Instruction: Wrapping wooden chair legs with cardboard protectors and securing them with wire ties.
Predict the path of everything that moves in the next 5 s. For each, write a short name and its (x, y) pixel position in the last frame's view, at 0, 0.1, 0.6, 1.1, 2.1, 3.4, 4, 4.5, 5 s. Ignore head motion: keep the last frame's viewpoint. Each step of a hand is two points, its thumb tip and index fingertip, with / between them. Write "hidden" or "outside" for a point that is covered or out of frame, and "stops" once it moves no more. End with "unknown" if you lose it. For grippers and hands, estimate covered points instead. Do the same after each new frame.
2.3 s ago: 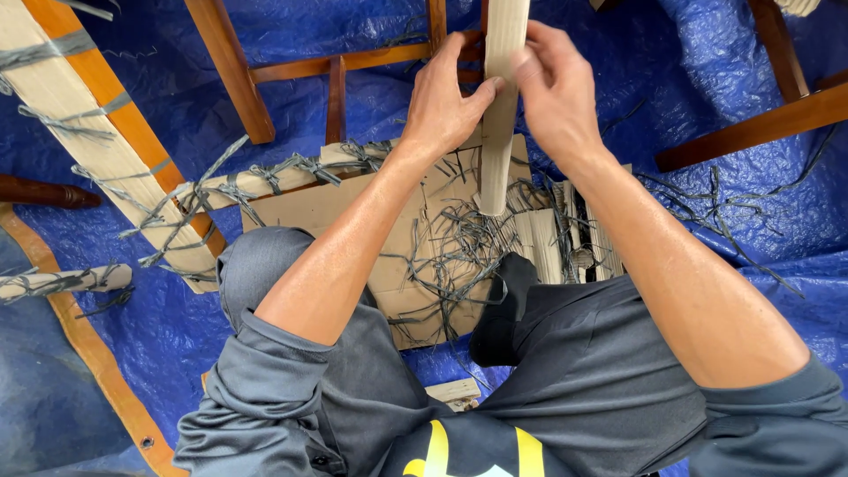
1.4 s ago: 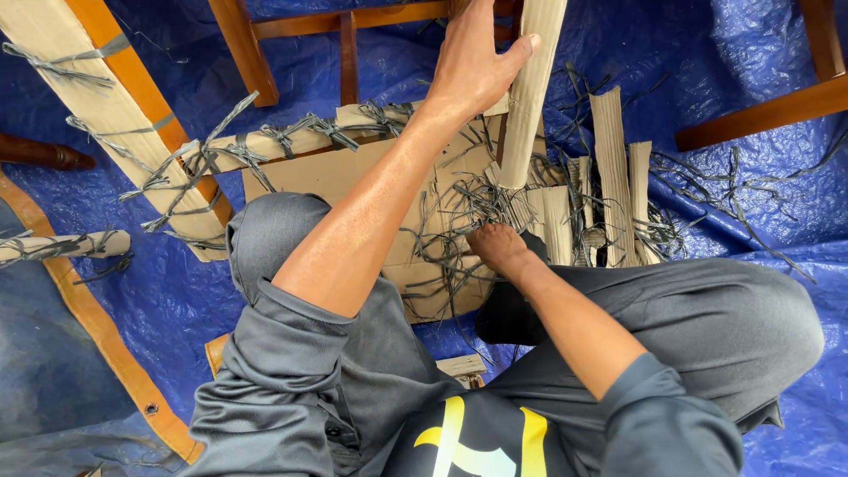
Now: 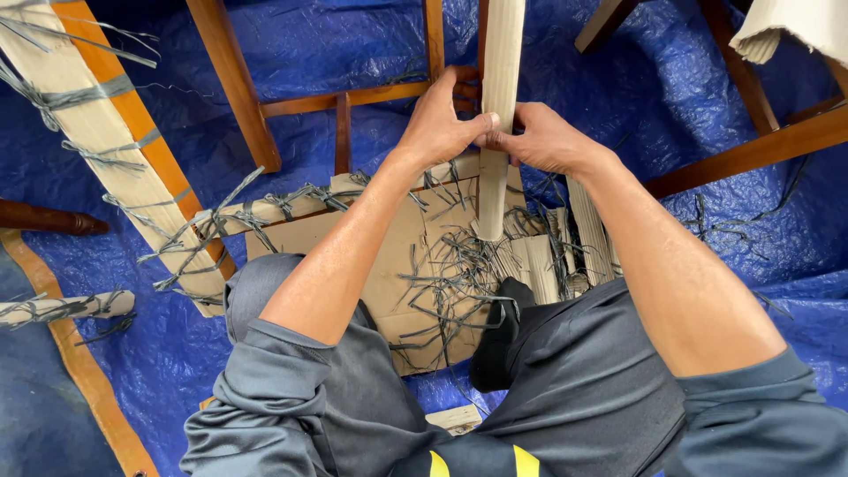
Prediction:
grey twine tie: hidden (465, 91) (463, 130) (486, 142) (497, 131) (492, 142) (493, 139) (503, 143) (504, 142)
left hand: (492, 115)/(475, 74) (479, 103)/(474, 71) (440, 143)/(450, 147) (477, 153)/(476, 149) (492, 160)/(486, 159) (482, 119)/(474, 149) (473, 134)/(459, 139) (459, 135)/(453, 138) (486, 127)/(477, 131)
right hand: (476, 138)/(484, 134) (474, 140)/(485, 135) (476, 150)/(512, 126) (485, 144)/(519, 141) (500, 141)/(493, 128) (501, 145)/(498, 139) (502, 150)/(513, 147) (536, 149)/(546, 152) (521, 140)/(536, 133)

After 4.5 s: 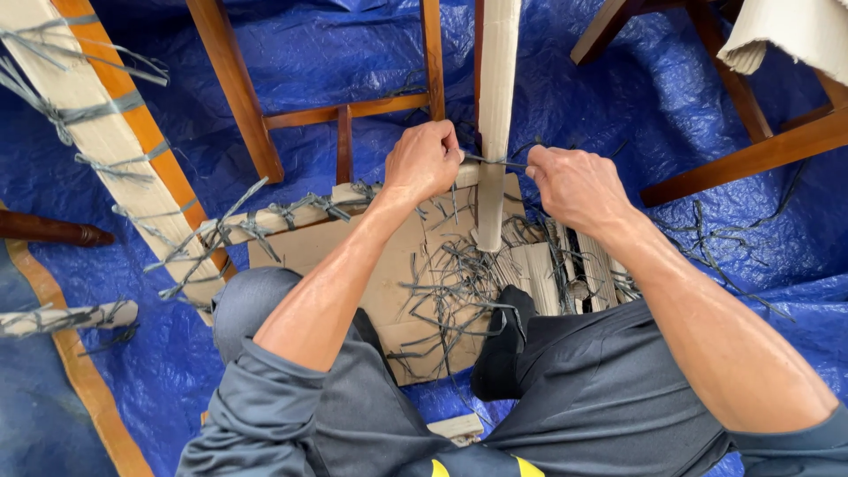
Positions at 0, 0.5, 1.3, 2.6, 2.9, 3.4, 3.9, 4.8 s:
left hand: (453, 154)/(447, 158) (479, 148)/(470, 152) (476, 146)/(462, 150) (467, 147)/(458, 149) (464, 146)/(452, 150) (462, 145)/(449, 146) (459, 144)/(446, 146) (469, 146)/(457, 147)
right hand: (528, 167)/(538, 170) (513, 159)/(527, 151) (480, 246)/(482, 242) (514, 142)/(505, 148) (522, 142)/(518, 158) (512, 155)/(508, 158) (503, 166)/(509, 157) (480, 227)/(495, 217)

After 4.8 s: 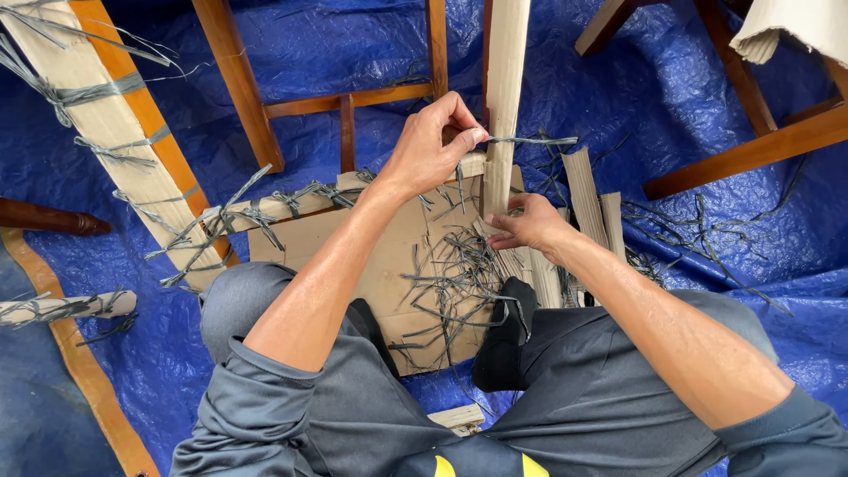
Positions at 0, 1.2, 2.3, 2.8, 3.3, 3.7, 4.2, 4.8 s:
left hand: (481, 132)/(469, 133) (475, 138)/(464, 132) (475, 123)/(484, 119) (494, 143)/(495, 131) (495, 139)/(488, 133) (494, 128)/(502, 116) (492, 132)/(489, 122) (478, 125)/(477, 111)
right hand: (487, 217)/(502, 207) (509, 125)/(512, 127) (502, 137)/(500, 137) (500, 144)/(501, 138) (503, 136)/(512, 124) (506, 134)/(512, 127) (511, 132)/(520, 128) (533, 143)/(540, 143)

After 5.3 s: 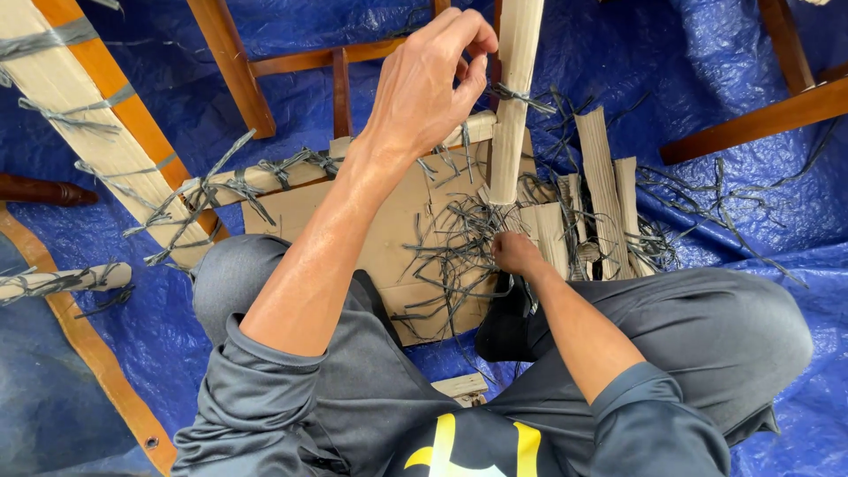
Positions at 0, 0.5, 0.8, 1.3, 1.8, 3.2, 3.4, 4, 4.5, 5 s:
grey twine tie: (493, 246) (487, 265) (556, 125) (530, 56) (483, 52) (545, 41) (543, 37) (520, 39) (508, 45) (519, 44)
left hand: (482, 59)/(484, 50) (477, 50)/(478, 41) (463, 44)/(470, 35) (473, 70)/(485, 23) (473, 80)/(488, 28) (478, 46)/(455, 72) (486, 54)/(465, 76) (543, 32)/(531, 37) (494, 40)/(501, 36) (503, 13)/(505, 62)
right hand: (495, 249)/(495, 249) (486, 257)/(489, 258) (554, 130)/(549, 132) (533, 53)/(517, 42) (512, 50)/(498, 38) (565, 30)/(558, 36) (555, 32)/(549, 38) (519, 48)/(516, 45) (508, 51)/(510, 44) (509, 38)/(519, 25)

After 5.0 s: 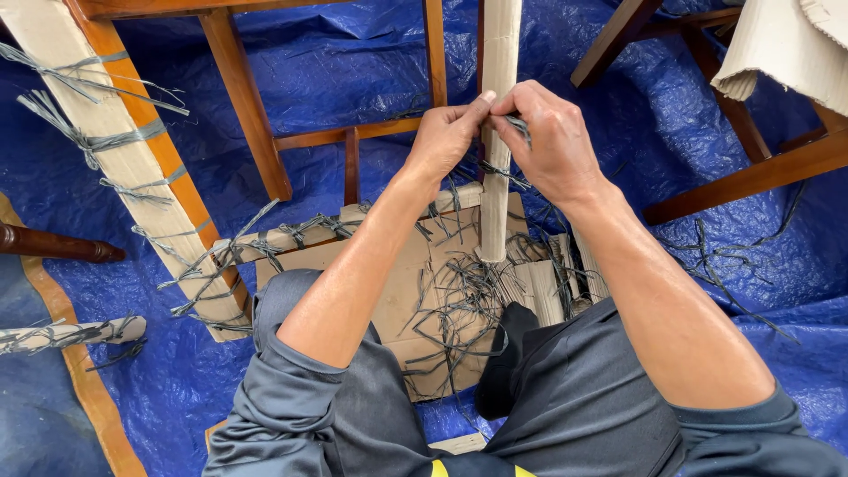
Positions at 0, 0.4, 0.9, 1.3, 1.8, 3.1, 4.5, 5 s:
grey twine tie: (504, 121) (493, 118) (501, 123) (517, 100) (496, 103) (490, 120) stops
left hand: (490, 96)/(494, 132) (455, 105)/(463, 120) (434, 83)/(447, 97) (506, 110)/(506, 111) (494, 99)/(491, 116) (477, 110)/(492, 88) (483, 117)/(489, 103) (478, 119)/(475, 115)
right hand: (494, 118)/(501, 108) (528, 127)/(533, 130) (545, 131)/(541, 143) (530, 83)/(530, 97) (497, 126)/(498, 116) (493, 120)/(497, 128) (492, 118)/(501, 110) (500, 118)/(511, 113)

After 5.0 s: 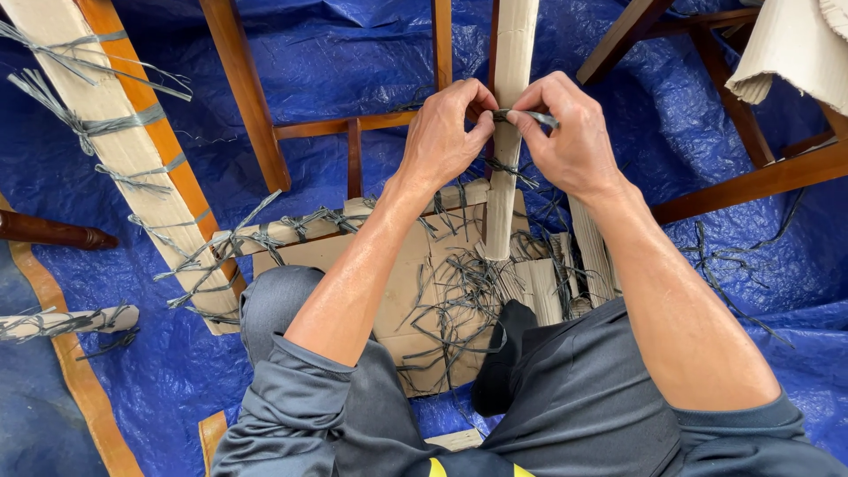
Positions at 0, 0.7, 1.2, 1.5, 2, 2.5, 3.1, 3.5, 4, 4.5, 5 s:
grey twine tie: (509, 115) (516, 123) (534, 129) stops
grey twine tie: hidden hidden hidden hidden (522, 251) (535, 203) (532, 91) (527, 79) (499, 63) (514, 65) (521, 68)
left hand: (488, 116)/(486, 112) (479, 116)/(480, 111) (466, 108)/(471, 92) (467, 107)/(470, 88) (467, 102)/(471, 83) (467, 99)/(471, 81) (468, 103)/(481, 50) (464, 84)/(466, 77) (452, 75)/(443, 78) (474, 73)/(462, 72) (544, 69)/(527, 69)
right hand: (511, 115)/(523, 110) (553, 125)/(553, 130) (540, 228)/(540, 228) (517, 261)/(519, 255) (516, 260)/(525, 248) (540, 193)/(539, 185) (522, 93)/(514, 83) (542, 78)/(535, 74) (553, 74)/(540, 65) (549, 64)/(538, 63) (523, 82)/(523, 71)

